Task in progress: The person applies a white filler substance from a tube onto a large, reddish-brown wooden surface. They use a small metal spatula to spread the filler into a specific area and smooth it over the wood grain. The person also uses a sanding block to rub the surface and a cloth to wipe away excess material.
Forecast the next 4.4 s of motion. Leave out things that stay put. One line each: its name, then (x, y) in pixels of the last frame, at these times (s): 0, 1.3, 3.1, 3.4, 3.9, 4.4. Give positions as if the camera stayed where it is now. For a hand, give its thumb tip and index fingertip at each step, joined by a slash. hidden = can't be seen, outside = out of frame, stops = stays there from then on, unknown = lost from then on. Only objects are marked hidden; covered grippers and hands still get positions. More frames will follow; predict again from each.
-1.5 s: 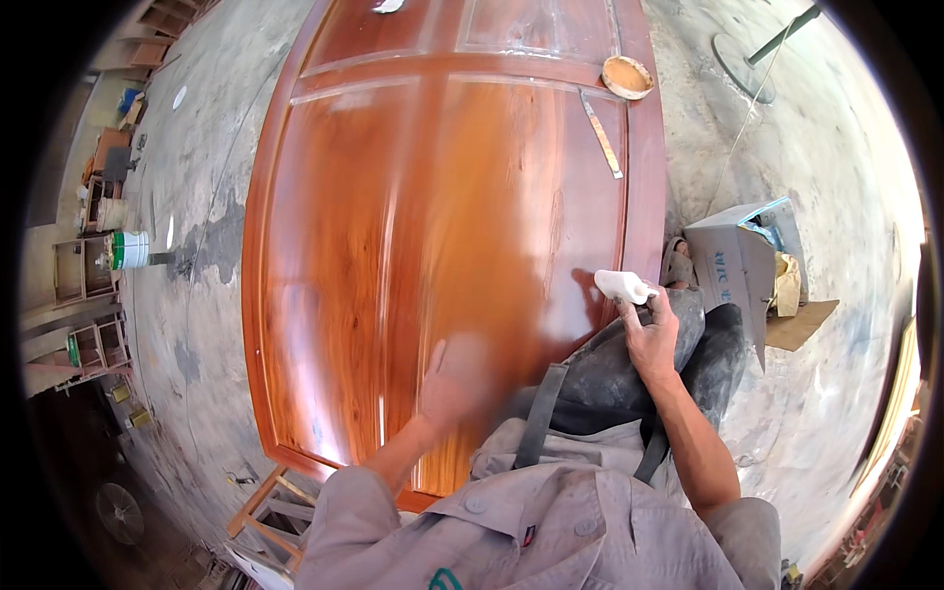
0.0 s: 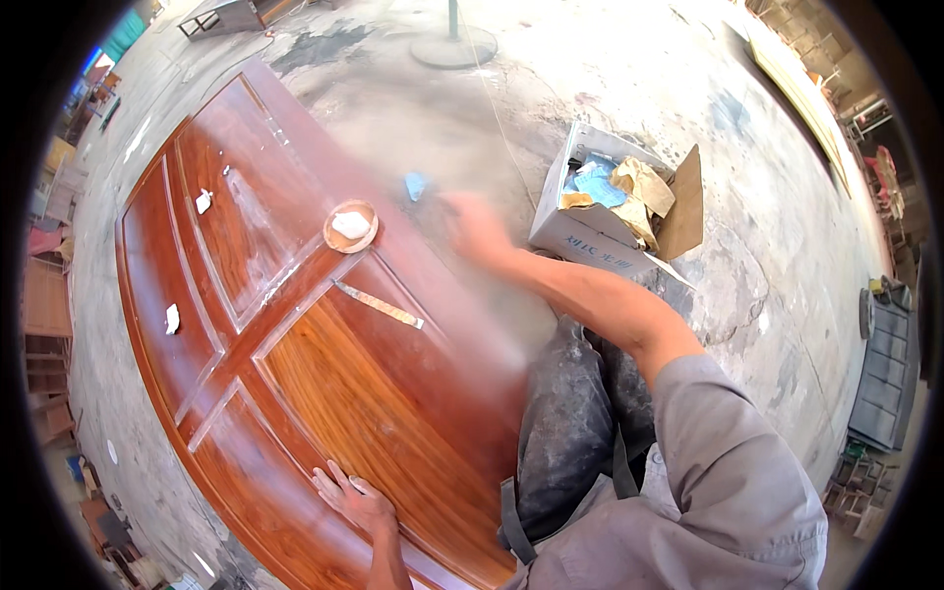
grey sandpaper sheet: hidden hidden (657, 212) (657, 212) (657, 212) (637, 211)
left hand: (351, 477)/(327, 463) (344, 484)/(317, 471) (351, 464)/(322, 450) (345, 474)/(315, 460) (343, 493)/(311, 478) (349, 489)/(318, 474)
right hand: (446, 219)/(441, 197) (628, 256)/(615, 263) (648, 253)/(642, 253) (645, 255)/(636, 250) (626, 269)/(626, 259) (642, 254)/(643, 253)

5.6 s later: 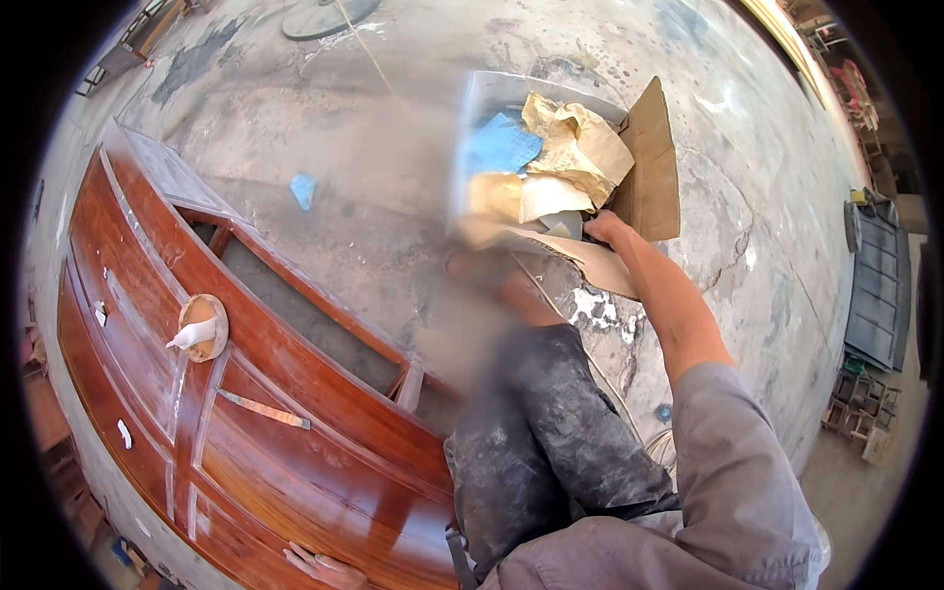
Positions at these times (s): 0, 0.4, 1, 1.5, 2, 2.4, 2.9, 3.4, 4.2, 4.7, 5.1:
grey sandpaper sheet: (607, 242) (644, 277) (746, 403) (760, 467) (673, 260) (629, 255) (635, 205) (638, 192) outside outside outside
left hand: (323, 552)/(293, 540) (319, 544)/(292, 533) (319, 531)/(294, 521) (319, 530)/(295, 521) (322, 541)/(296, 532) (326, 537)/(298, 527) (327, 528)/(299, 519) (327, 533)/(299, 524) (314, 520)/(283, 519) (316, 521)/(285, 520) unknown
right hand: (586, 225)/(594, 226) (622, 213)/(627, 187) (658, 184)/(653, 181) (666, 182)/(653, 177) (639, 173)/(639, 161) (666, 150)/(662, 139) (672, 128)/(664, 113) (674, 118)/(670, 105) (597, 341)/(599, 314) (570, 373)/(554, 352) (335, 401)/(267, 404)

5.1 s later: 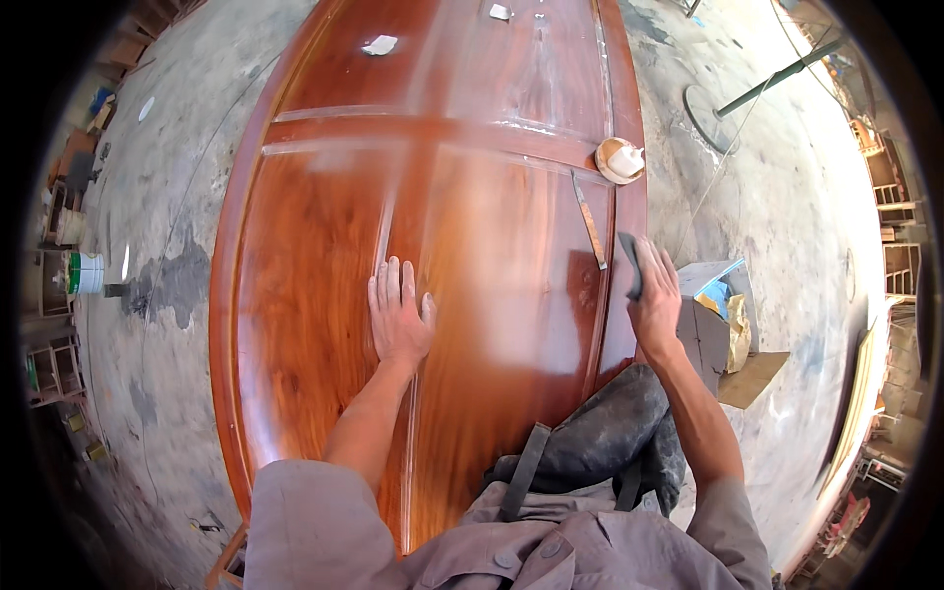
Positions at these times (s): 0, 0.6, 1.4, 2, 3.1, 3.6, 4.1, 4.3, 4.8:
grey sandpaper sheet: (631, 263) (527, 176) (526, 232) (525, 287) (536, 272) (683, 281) (720, 349) (745, 350) hidden
right hand: (645, 283)/(644, 240) (512, 196)/(520, 163) (505, 253)/(510, 215) (504, 320)/(498, 278) (510, 296)/(507, 260) (704, 292)/(708, 285) (734, 344)/(737, 352) (693, 279)/(695, 259) (585, 235)/(566, 204)

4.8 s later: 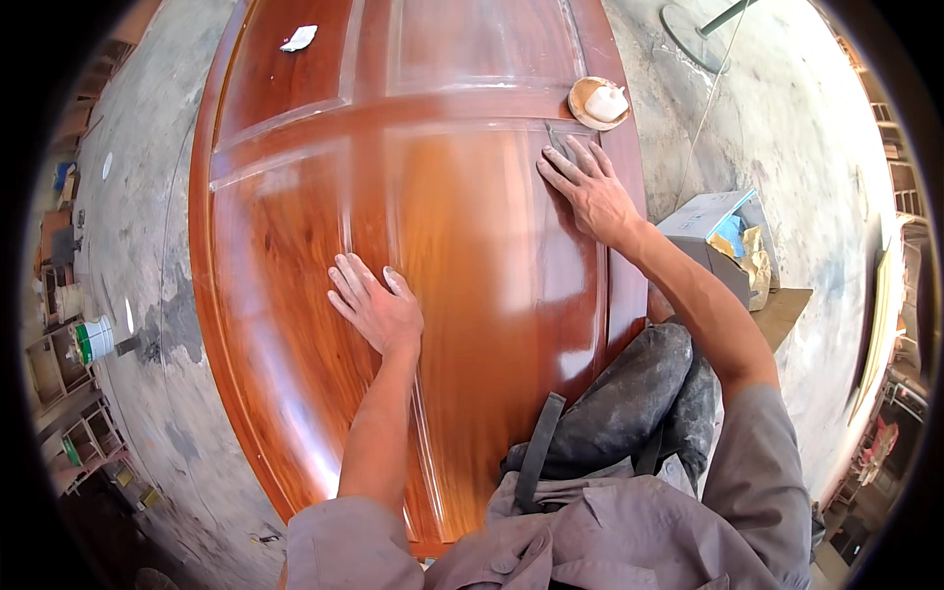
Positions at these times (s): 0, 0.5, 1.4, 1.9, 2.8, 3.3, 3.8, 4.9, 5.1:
small white glue bottle: (606, 103) (603, 106) (569, 186) (560, 191) (554, 174) (551, 187) (547, 185) (549, 185) (544, 172)
right hand: (571, 197)/(544, 166) (607, 117)/(632, 99) (571, 194)/(571, 185) (564, 199)/(568, 198) (555, 176)/(561, 179) (553, 189)/(557, 191) (546, 182)/(553, 186) (548, 180)/(555, 189) (542, 166)/(549, 176)

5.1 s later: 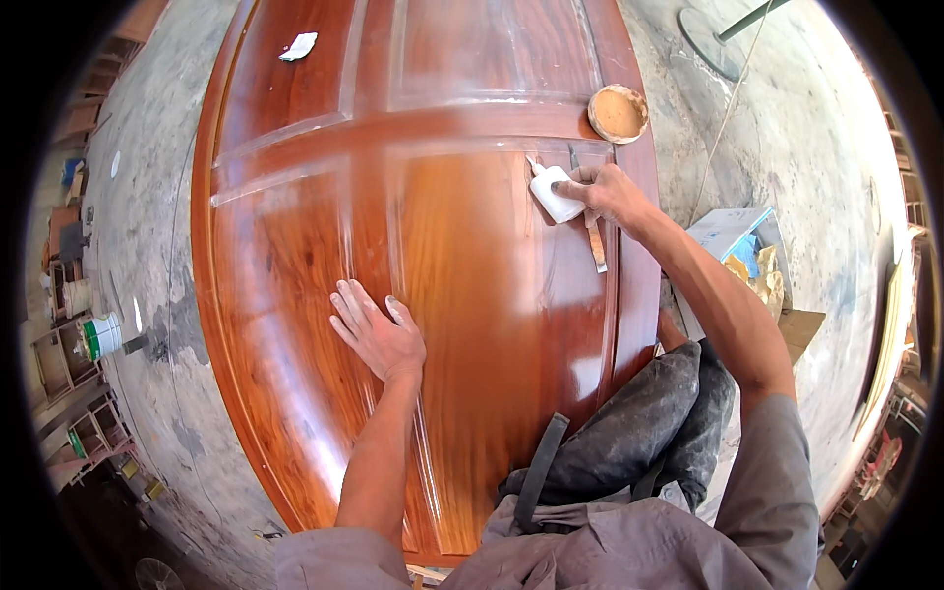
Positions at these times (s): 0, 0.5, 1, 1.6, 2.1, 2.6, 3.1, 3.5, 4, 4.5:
small white glue bottle: (556, 193) (572, 184) (628, 102) stops
narrow metal spatula with orange handle: (590, 217) (590, 217) (590, 217) (590, 217) (589, 210) (604, 212) (680, 419) (569, 391) (520, 342) (522, 346)
right hand: (555, 187)/(562, 195) (579, 180)/(580, 177) (629, 108)/(643, 97) (609, 202)/(623, 200) (604, 215)/(628, 215) (616, 237)/(629, 234) (725, 370)/(709, 366) (565, 397)/(564, 373) (517, 347)/(509, 318) (526, 363)/(513, 320)

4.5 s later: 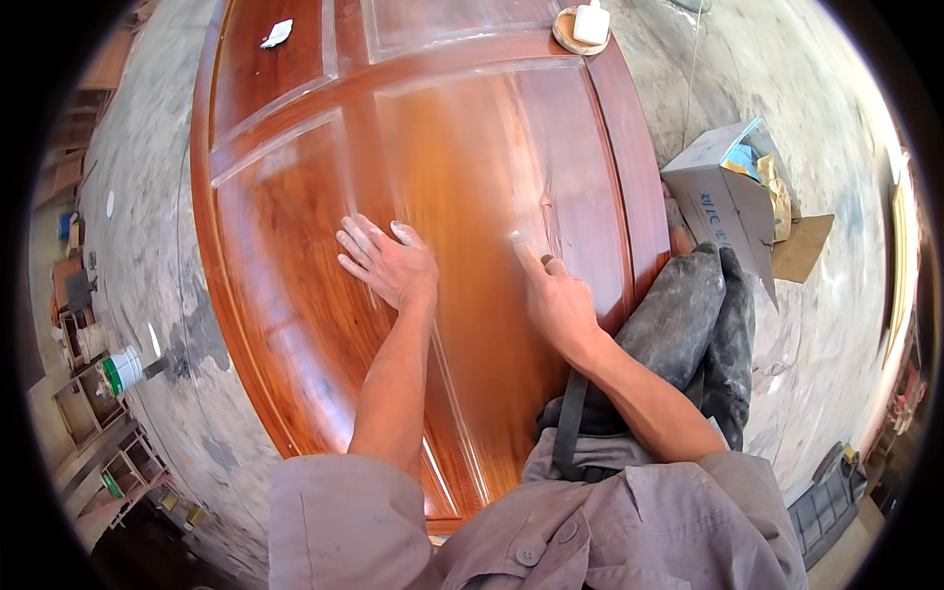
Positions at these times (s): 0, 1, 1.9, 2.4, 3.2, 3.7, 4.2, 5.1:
narrow metal spatula with orange handle: (533, 257) (520, 213) (520, 217) (512, 182) (530, 230) (526, 213) (524, 190) (534, 267)
right hand: (541, 280)/(520, 235) (529, 241)/(510, 202) (525, 240)/(508, 202) (521, 212)/(505, 175) (533, 244)/(519, 209) (531, 238)/(515, 198) (530, 221)/(519, 185) (542, 285)/(524, 244)

